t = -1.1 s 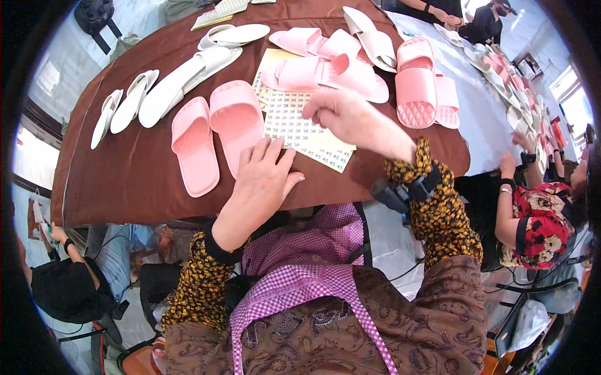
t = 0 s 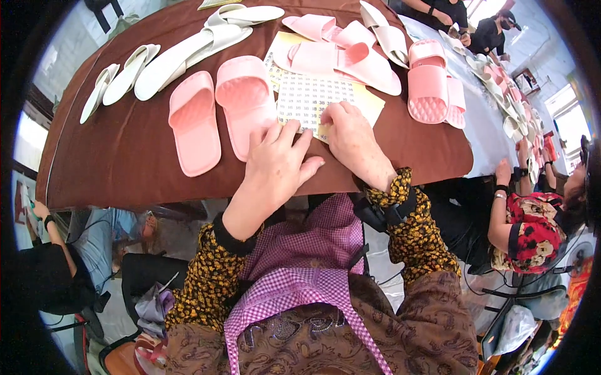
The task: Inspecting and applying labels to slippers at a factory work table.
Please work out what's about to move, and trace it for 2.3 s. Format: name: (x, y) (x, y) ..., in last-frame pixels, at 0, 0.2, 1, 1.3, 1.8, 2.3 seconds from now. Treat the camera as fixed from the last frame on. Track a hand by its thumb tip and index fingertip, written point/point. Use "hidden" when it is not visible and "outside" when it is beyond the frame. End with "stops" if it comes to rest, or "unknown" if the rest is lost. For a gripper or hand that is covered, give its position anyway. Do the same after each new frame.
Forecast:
small white size sticker: hidden (323, 121) (263, 115) (264, 110) (256, 120) (259, 123)
left hand: (315, 162)/(308, 135) (316, 160)/(308, 135) (260, 153)/(252, 136) (255, 141)/(254, 127) (250, 128)/(253, 113) (251, 126)/(253, 115)
right hand: (332, 126)/(328, 118) (333, 122)/(328, 115) (277, 107)/(272, 104) (268, 108)/(263, 104) (275, 129)/(269, 119) (284, 132)/(272, 125)

